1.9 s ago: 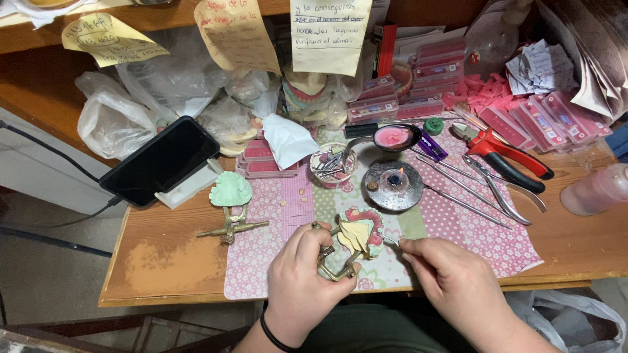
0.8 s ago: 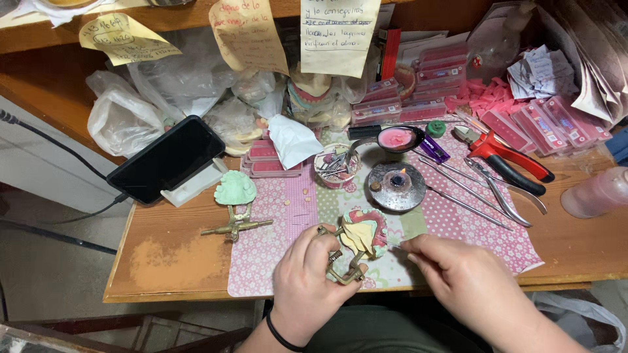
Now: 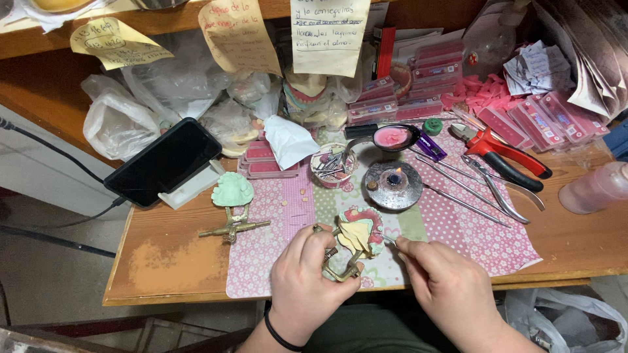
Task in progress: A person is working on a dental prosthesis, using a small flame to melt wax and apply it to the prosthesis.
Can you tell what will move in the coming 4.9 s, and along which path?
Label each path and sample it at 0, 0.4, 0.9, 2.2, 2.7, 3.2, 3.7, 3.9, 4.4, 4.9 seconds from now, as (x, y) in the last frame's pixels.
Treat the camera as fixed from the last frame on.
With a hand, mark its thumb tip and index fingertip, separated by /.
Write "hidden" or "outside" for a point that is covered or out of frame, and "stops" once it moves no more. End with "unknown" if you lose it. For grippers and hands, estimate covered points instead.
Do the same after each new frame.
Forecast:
dental model on brass articulator: (352, 241) (352, 241) (348, 237) (340, 221) stops
flat metal wax knife: (392, 241) (395, 240) (417, 235) (481, 225) (479, 226) (479, 222) (472, 177) (437, 209) stops
left hand: (351, 272)/(330, 245) (350, 271)/(330, 246) (348, 264)/(324, 235) (328, 242)/(314, 207) stops
right hand: (404, 258)/(401, 245) (405, 255)/(403, 242) (424, 250)/(426, 238) (507, 250)/(470, 220) (481, 240)/(475, 224) (475, 230)/(466, 224) (477, 189)/(469, 173) (459, 234)/(434, 222) (548, 273)/(547, 245) (549, 222)/(559, 231)

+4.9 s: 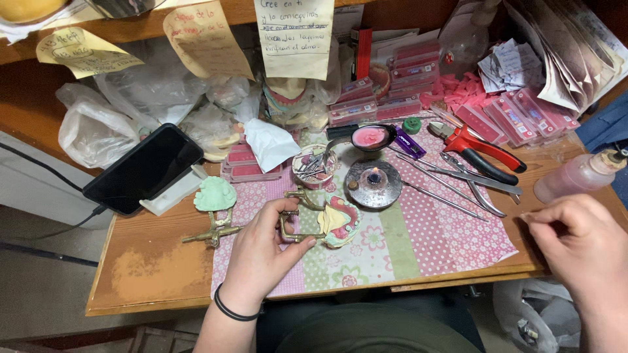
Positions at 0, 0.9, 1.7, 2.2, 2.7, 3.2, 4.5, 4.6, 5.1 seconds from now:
dental model on brass articulator: (325, 220) (319, 220) (299, 214) stops
silver steel pliers: (475, 182) (462, 181) (440, 195) (462, 145) (349, 257) (215, 325) (333, 231) (333, 231) (346, 239)
left hand: (310, 243)/(294, 207) (302, 233)/(295, 194) (227, 241)/(231, 222) (254, 247)/(260, 235) (283, 247)/(278, 246) (298, 294)/(296, 288) (327, 252)/(325, 254) (327, 252)/(331, 250) (348, 244)/(343, 245)
right hand: (525, 215)/(534, 222) (477, 171)/(476, 169) (476, 176)/(466, 161) (499, 131)/(492, 125) (469, 205)/(446, 179) (441, 235)/(421, 182) (345, 240)/(345, 243) (343, 237)/(346, 243) (357, 240)/(358, 238)

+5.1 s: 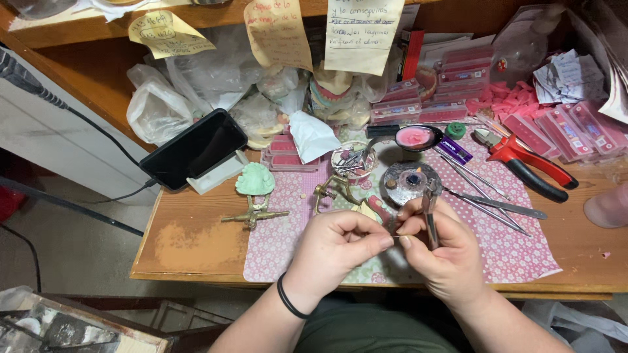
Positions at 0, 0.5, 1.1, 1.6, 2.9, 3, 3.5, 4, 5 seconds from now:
silver steel pliers: (431, 222) (410, 241) (407, 244) (407, 248) (413, 251) (412, 250) (413, 252) (413, 253) (417, 215)
small wire clasp: (395, 236) (380, 220) (380, 227) (380, 231) hidden hidden hidden hidden hidden
left hand: (392, 240)/(386, 241) (369, 228)/(363, 230) (376, 232)/(368, 234) (377, 235)/(367, 239) (387, 242)/(388, 242) (387, 240)/(387, 239) (387, 240)/(385, 240) (386, 240)/(383, 241) (378, 230)/(370, 227)
right hand: (402, 237)/(403, 236) (413, 256)/(384, 242) (412, 256)/(386, 249) (410, 259)/(385, 255) (408, 252)/(395, 263) (412, 248)/(396, 254) (418, 255)/(405, 274) (412, 255)/(405, 277) (394, 238)/(388, 233)

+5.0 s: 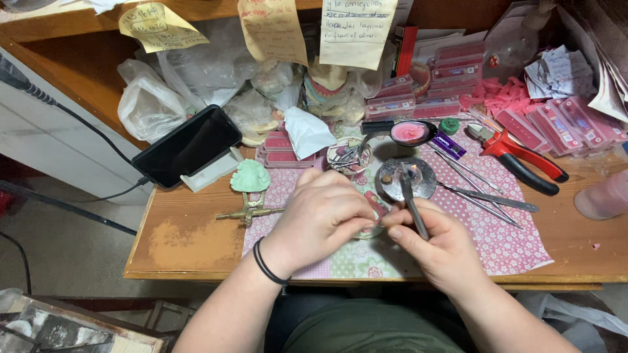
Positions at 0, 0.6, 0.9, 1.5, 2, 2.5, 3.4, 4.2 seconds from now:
silver steel pliers: (414, 209) (429, 213) (428, 213) (425, 214) (430, 216) (411, 235) (408, 233) (414, 229)
left hand: (376, 223)/(368, 221) (368, 229)/(361, 227) (366, 223)/(362, 224) (365, 222)/(362, 226) (367, 222)/(361, 226) (379, 215)/(374, 222) (380, 215)/(378, 219) (392, 222)/(391, 195)
right hand: (392, 231)/(386, 227) (409, 229)/(400, 225) (407, 230)/(398, 226) (404, 232)/(396, 227) (408, 234)/(402, 235) (417, 276)/(377, 245) (417, 269)/(385, 250) (422, 254)/(399, 252)

